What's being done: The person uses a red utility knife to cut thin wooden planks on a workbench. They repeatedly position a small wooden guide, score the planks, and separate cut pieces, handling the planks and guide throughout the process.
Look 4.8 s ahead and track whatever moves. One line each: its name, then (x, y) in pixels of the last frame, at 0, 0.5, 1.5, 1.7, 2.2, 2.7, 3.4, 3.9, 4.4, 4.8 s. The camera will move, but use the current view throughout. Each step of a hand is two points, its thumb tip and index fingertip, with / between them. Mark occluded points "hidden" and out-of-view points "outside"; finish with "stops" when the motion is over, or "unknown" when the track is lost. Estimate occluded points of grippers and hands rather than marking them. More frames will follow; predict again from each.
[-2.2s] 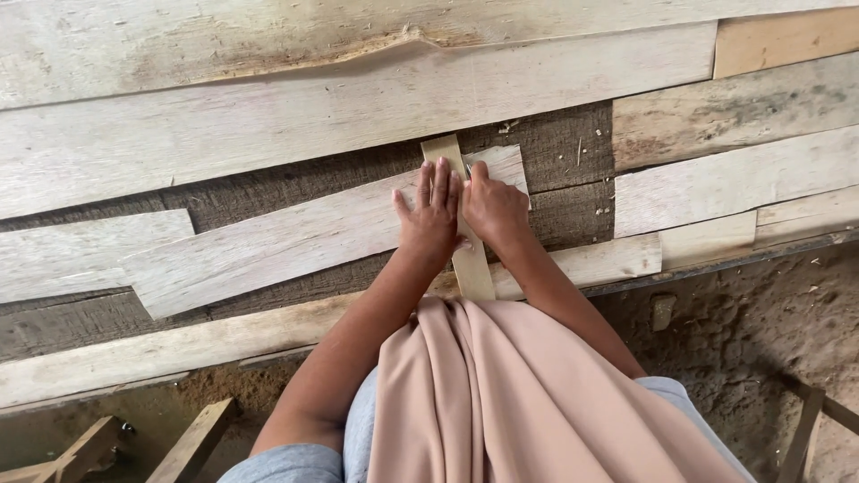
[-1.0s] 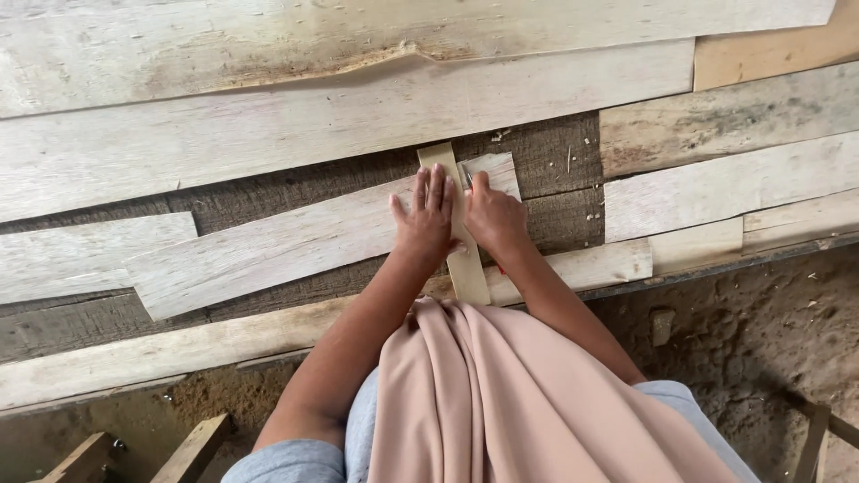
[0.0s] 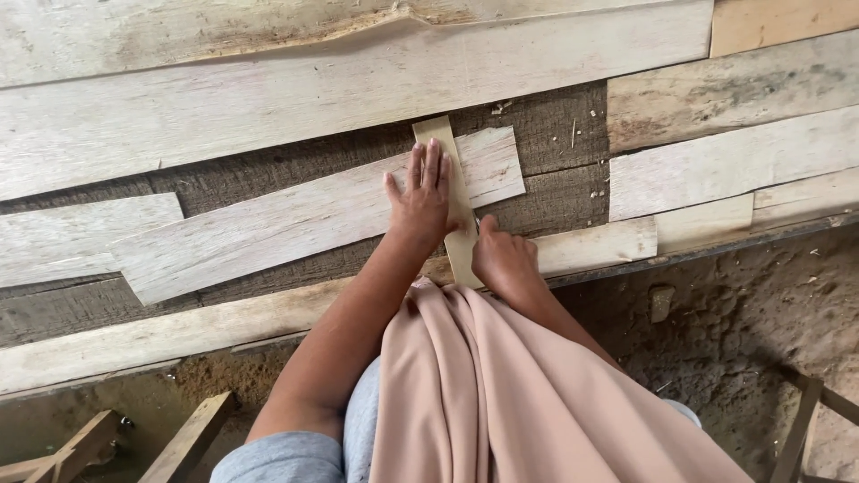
red utility knife: (479, 231) (464, 161) (481, 233) (486, 207) (462, 156) (473, 216) (541, 163) (520, 160) (501, 169) (498, 149)
square wood offcut: hidden hidden hidden hidden hidden (492, 178) (492, 178) (488, 177) (479, 175) outside
right hand: (486, 243)/(493, 224) (456, 169)/(466, 163) (481, 245)/(494, 232) (482, 212)/(496, 199) (455, 168)/(463, 163) (471, 224)/(484, 218) (527, 164)/(532, 150) (514, 179)/(520, 164) (494, 192)/(501, 174) (497, 154)/(491, 140)

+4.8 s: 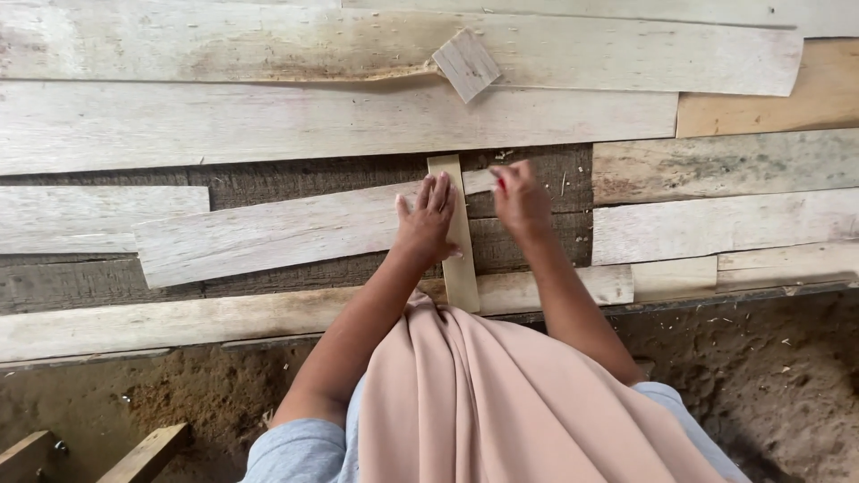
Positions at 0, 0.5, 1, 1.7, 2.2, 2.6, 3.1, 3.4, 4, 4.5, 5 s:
red utility knife: (501, 182) (532, 141) (458, 229) (537, 175) (524, 233) (543, 227) (553, 221) (552, 222) (536, 197) stops
small tan wooden guide: (455, 233) (455, 234) (452, 217) (462, 74) stops
thin whitish wooden plank: (303, 229) (300, 230) (294, 232) (362, 217) (395, 200) (419, 192) (432, 185) stops
narrow wood offcut: (483, 180) (490, 115) (465, 98) stops
left hand: (460, 257)/(455, 189) (456, 254)/(448, 188) (405, 251)/(408, 187) (448, 222)/(453, 163) (449, 226)/(464, 172) (472, 218)/(484, 178) (485, 209)/(498, 177) (487, 210)/(500, 183) (483, 198)/(486, 163) (470, 191)/(447, 141) (469, 190)/(464, 149)
right hand: (500, 187)/(496, 174) (504, 154)/(530, 138) (449, 250)/(464, 212) (514, 194)/(530, 170) (502, 218)/(502, 208) (522, 210)/(524, 200) (535, 202)/(536, 197) stops

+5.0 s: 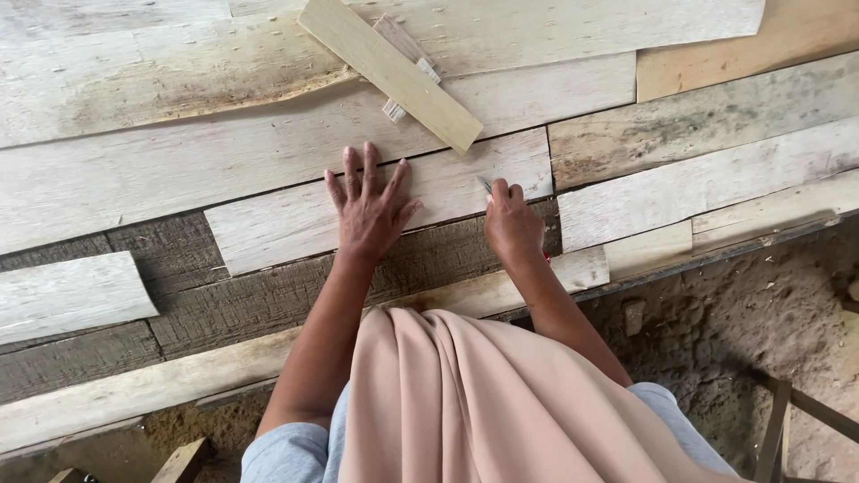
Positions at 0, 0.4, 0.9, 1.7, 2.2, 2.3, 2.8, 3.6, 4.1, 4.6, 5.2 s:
red utility knife: (497, 197) (495, 197) (492, 197) (457, 212) (449, 232) (455, 232) (516, 186) (529, 190) (525, 180) (532, 177) (265, 278)
thin whitish wooden plank: (381, 201) (380, 202) (383, 202) (380, 204) (380, 204) (379, 203) (383, 200) (385, 202) (386, 206) (370, 215) (370, 215)
left hand: (421, 204)/(408, 161) (422, 206)/(405, 161) (420, 205)/(404, 162) (414, 202)/(402, 163) (397, 196)/(402, 165) (398, 195)/(404, 164) (411, 200)/(407, 160) (413, 200)/(408, 162) (413, 199)/(408, 163) (411, 199)/(402, 160) (213, 297)/(187, 283)
right hand: (493, 204)/(496, 196) (493, 202)/(496, 197) (493, 204)/(496, 200) (460, 217)/(460, 212) (431, 222)/(431, 219) (430, 221)/(433, 218) (512, 199)/(514, 191) (518, 196)/(521, 194) (511, 195)/(520, 165) (523, 180)/(526, 170) (239, 284)/(236, 273)

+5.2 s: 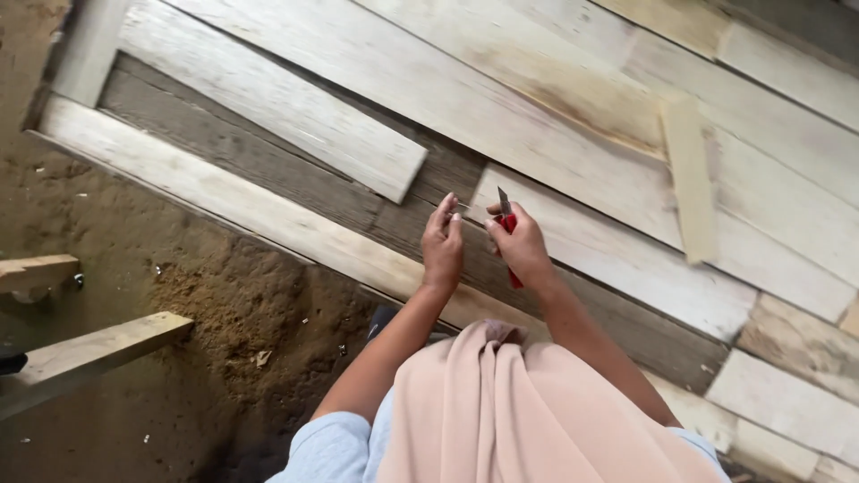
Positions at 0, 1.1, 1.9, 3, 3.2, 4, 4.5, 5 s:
red utility knife: (509, 232) (571, 247) (592, 274) (595, 275) (596, 272) (528, 182) (495, 172) (486, 188)
thin whitish speckled plank: (268, 94) (479, 208) (533, 285) (557, 290) (556, 283) (367, 147) (323, 118) (324, 115)
left hand: (457, 217)/(453, 194) (488, 230)/(477, 229) (557, 312)/(538, 313) (570, 310)/(569, 324) (575, 309)/(567, 320) (360, 161)/(351, 164) (316, 129)/(312, 137) (315, 117)/(316, 137)
right hand: (488, 223)/(489, 214) (561, 247)/(572, 217) (582, 279)/(585, 263) (586, 281)/(590, 264) (587, 276)/(591, 260) (504, 190)/(528, 171) (474, 174)/(485, 162) (460, 190)/(477, 183)

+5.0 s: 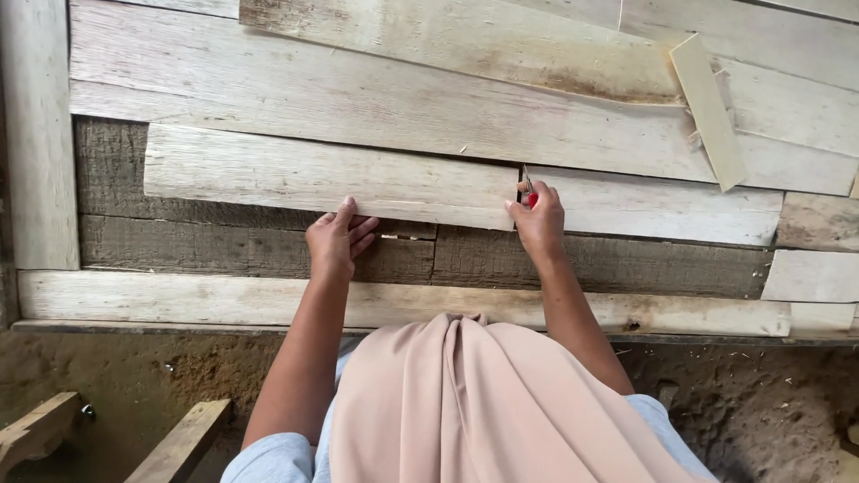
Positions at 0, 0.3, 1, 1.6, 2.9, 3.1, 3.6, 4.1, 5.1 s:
red utility knife: (533, 197) (534, 194) (526, 192) (581, 220) (743, 171) (772, 142) (774, 126) (765, 138) (636, 187)
small tan wooden guide: (707, 113) (707, 113) (707, 113) (707, 113) (685, 107) (745, 87) (780, 86) stops
long plank with brown stain: (624, 64) (624, 64) (624, 64) (624, 64) (624, 64) (621, 85) (637, 92) (805, 5) (536, 113)
left hand: (349, 197)/(351, 213) (352, 195)/(359, 216) (411, 200)/(399, 184) (532, 232)/(540, 217) (672, 115)/(675, 57) (663, 109)/(688, 31) (687, 73)/(691, 52) outside (513, 181)/(556, 120)
right hand: (507, 208)/(520, 194) (510, 199)/(521, 189) (513, 198)/(519, 188) (566, 220)/(570, 216) (718, 163)/(741, 132) (752, 145)/(777, 125) (743, 115)/(783, 100) (755, 136)/(771, 117) (654, 145)/(649, 157)

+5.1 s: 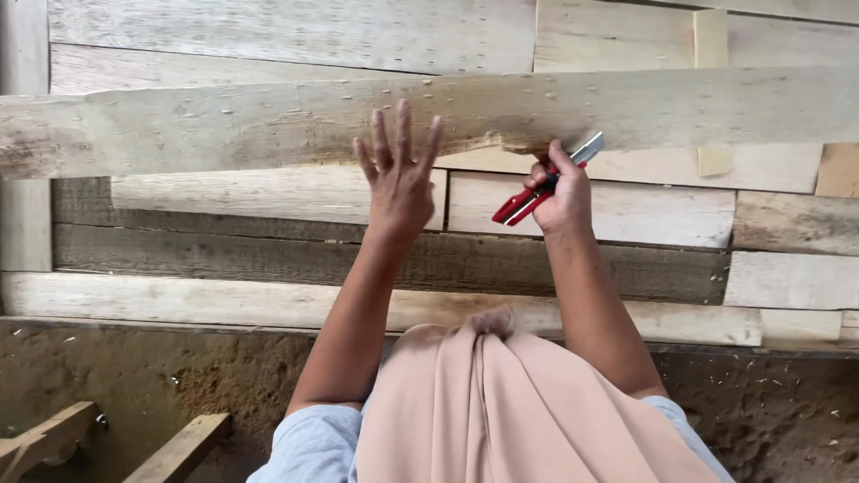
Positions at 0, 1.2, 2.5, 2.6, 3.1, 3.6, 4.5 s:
red utility knife: (544, 182) (465, 205) (464, 156) (465, 158) (457, 200) (475, 233) (502, 259)
long plank with brown stain: (443, 117) (389, 133) (386, 133) (378, 138) (379, 147) (347, 176) (337, 231)
left hand: (418, 180)/(440, 117) (385, 234)/(383, 202) (380, 197)/(380, 188) (358, 169)/(376, 170) (344, 170)/(345, 182) (304, 200)/(309, 202) (331, 250)/(324, 250)
right hand: (554, 140)/(553, 153) (439, 211)/(453, 204) (457, 158)/(466, 149) (461, 156)/(466, 149) (451, 196)/(455, 187) (468, 225)/(473, 216) (491, 263)/(497, 244)

